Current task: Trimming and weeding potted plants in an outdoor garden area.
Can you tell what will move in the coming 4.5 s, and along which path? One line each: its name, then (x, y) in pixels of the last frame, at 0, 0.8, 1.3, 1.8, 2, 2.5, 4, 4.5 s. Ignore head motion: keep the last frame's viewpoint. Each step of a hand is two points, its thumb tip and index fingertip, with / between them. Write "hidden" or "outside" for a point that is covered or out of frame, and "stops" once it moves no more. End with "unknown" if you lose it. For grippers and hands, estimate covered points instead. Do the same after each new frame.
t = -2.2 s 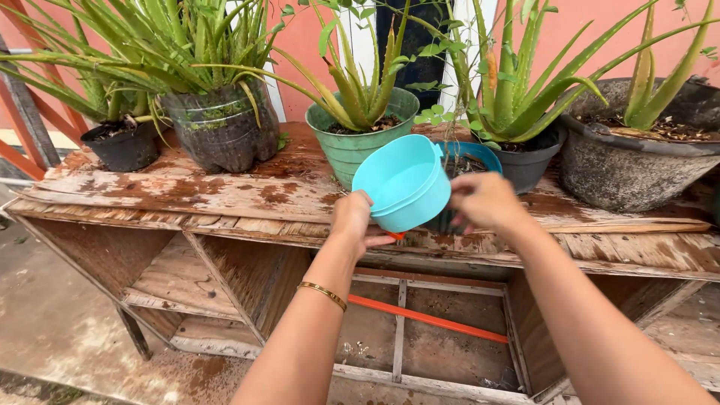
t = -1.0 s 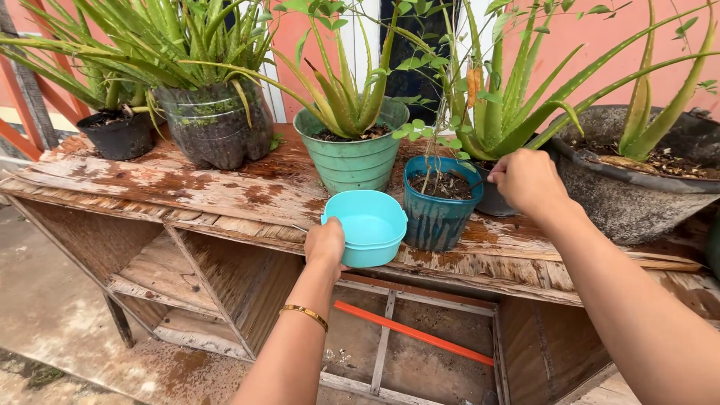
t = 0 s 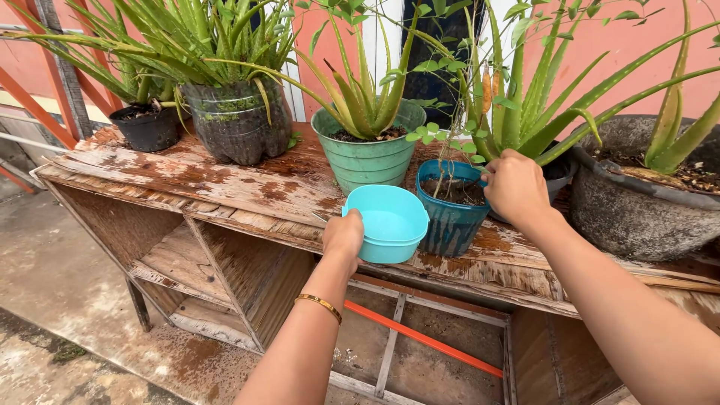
thin dark stick: hidden (493, 194) (470, 186) (491, 195) (486, 193) (487, 198) hidden hidden
left hand: (354, 214)/(351, 225) (358, 212)/(352, 225) (356, 212)/(350, 224) (357, 212)/(350, 223) (357, 211)/(352, 223) (360, 208)/(355, 223) (358, 205)/(355, 216) (353, 198)/(351, 211)
right hand: (492, 177)/(489, 176) (507, 190)/(505, 189) (487, 181)/(490, 179) (510, 182)/(506, 183) (508, 180)/(503, 181) (505, 190)/(500, 190) (501, 177)/(503, 177) (493, 172)/(493, 163)

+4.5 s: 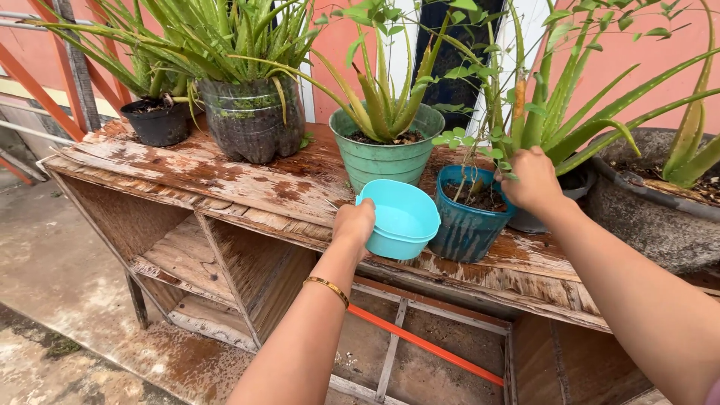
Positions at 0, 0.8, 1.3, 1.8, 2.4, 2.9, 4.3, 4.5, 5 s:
turquoise plastic container: (398, 218) (403, 214) (403, 214) (399, 221) (398, 221) (403, 224) (410, 240) (414, 250) (529, 277)
thin dark stick: hidden hidden hidden hidden hidden hidden (493, 197) (515, 188) (604, 209)
left hand: (368, 201)/(363, 214) (372, 197)/(368, 210) (373, 197)/(370, 211) (370, 203)/(368, 217) (369, 204)/(367, 218) (374, 207)/(368, 219) (378, 226)/(373, 238) (385, 236)/(373, 245) (493, 253)/(476, 256)
right hand: (506, 180)/(506, 170) (496, 169)/(489, 165) (481, 170)/(478, 162) (516, 175)/(513, 170) (483, 190)/(486, 191) (471, 189)/(478, 189) (510, 192)/(510, 190) (536, 181)/(537, 183) (634, 222)/(627, 220)

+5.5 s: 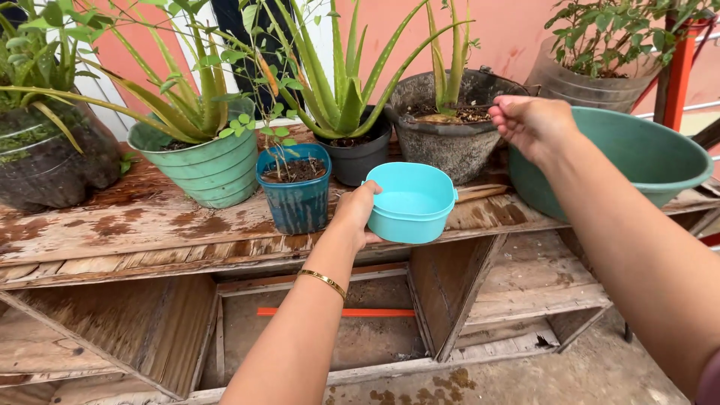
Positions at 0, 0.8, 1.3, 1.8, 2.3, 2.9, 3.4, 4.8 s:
turquoise plastic container: (409, 202) (424, 173) (422, 178) (427, 178) (430, 180) (429, 180) (433, 179) (423, 157)
left hand: (377, 188)/(374, 194) (397, 163)/(385, 176) (397, 164)/(382, 179) (401, 160)/(389, 176) (404, 162)/(391, 177) (401, 163)/(389, 178) (404, 163)/(393, 178) (395, 129)/(388, 148)
right hand: (502, 102)/(495, 101) (456, 116)/(462, 111) (465, 119)/(462, 121) (458, 119)/(459, 114) (463, 128)/(463, 125) (474, 109)/(473, 108) (477, 119)/(479, 118) (469, 123)/(464, 125)

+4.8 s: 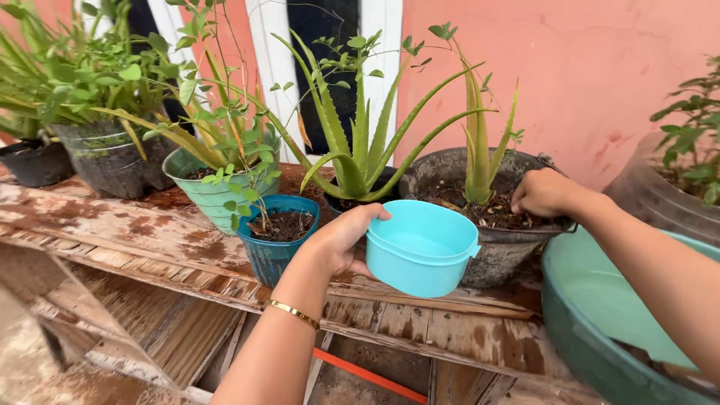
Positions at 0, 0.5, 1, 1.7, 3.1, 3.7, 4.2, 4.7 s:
turquoise plastic container: (421, 247) (430, 242) (431, 209) (426, 208) (423, 208) (422, 211) (422, 207) (413, 208)
thin dark stick: hidden (494, 200) (521, 195) hidden hidden hidden hidden hidden
left hand: (389, 211)/(388, 224) (397, 209)/(394, 228) (398, 176)/(397, 192) (393, 176)/(391, 188) (389, 181)/(388, 193) (389, 183)/(387, 196) (390, 180)/(388, 193) (380, 184)/(376, 196)
right hand: (519, 208)/(514, 208) (500, 192)/(494, 190) (535, 187)/(530, 185) (511, 201)/(506, 199) (506, 184)/(500, 184) (513, 173)/(508, 170) (472, 172)/(471, 168) (513, 171)/(510, 165)

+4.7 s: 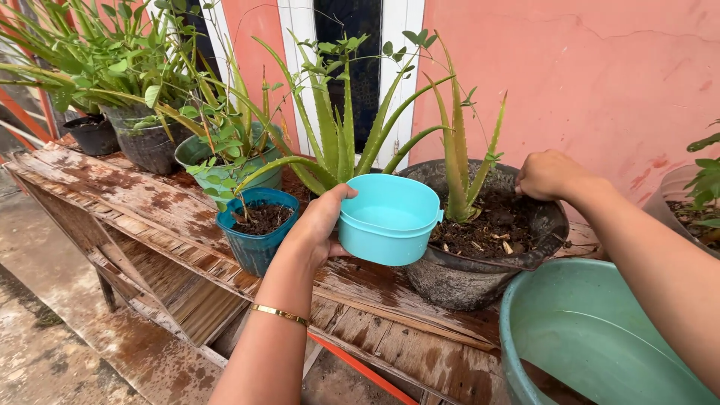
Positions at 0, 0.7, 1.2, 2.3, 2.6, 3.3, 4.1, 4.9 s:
turquoise plastic container: (388, 218) (373, 217) (367, 215) (378, 212) (378, 212) (388, 209) (389, 198) (397, 200)
left hand: (351, 189)/(355, 200) (334, 189)/(338, 202) (325, 187)/(335, 201) (338, 185)/(345, 196) (337, 185)/(344, 198) (346, 184)/(352, 195) (349, 176)/(350, 189) (360, 177)/(359, 190)
right hand: (523, 190)/(523, 182) (477, 215)/(477, 213) (474, 206)/(482, 204) (448, 217)/(439, 214) (477, 214)/(469, 214) (471, 228)/(464, 228) (482, 179)/(477, 175) (485, 168)/(479, 171)

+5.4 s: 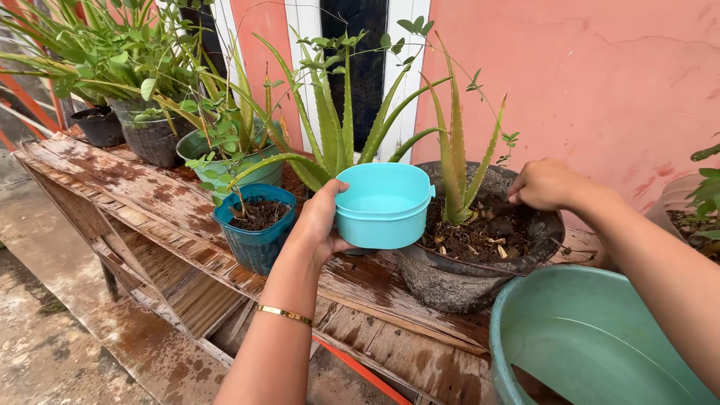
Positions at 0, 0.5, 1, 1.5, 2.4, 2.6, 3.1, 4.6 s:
turquoise plastic container: (382, 205) (387, 199) (392, 193) (390, 201) (389, 209) (391, 212) (396, 222) (354, 304)
thin dark stick: (503, 207) hidden hidden hidden (527, 229) (523, 246) (527, 234) hidden
left hand: (343, 182)/(348, 193) (342, 175)/(354, 188) (349, 167)/(360, 176) (347, 177)/(358, 184) (345, 184)/(359, 194) (348, 188)/(363, 196) (352, 195)/(369, 205) (307, 288)/(322, 286)
right hand: (519, 196)/(516, 195) (478, 230)/(469, 229) (469, 246)/(466, 243) (505, 244)/(491, 246) (555, 223)/(548, 219) (543, 228)/(540, 227) (548, 228)/(543, 225) (396, 258)/(397, 275)

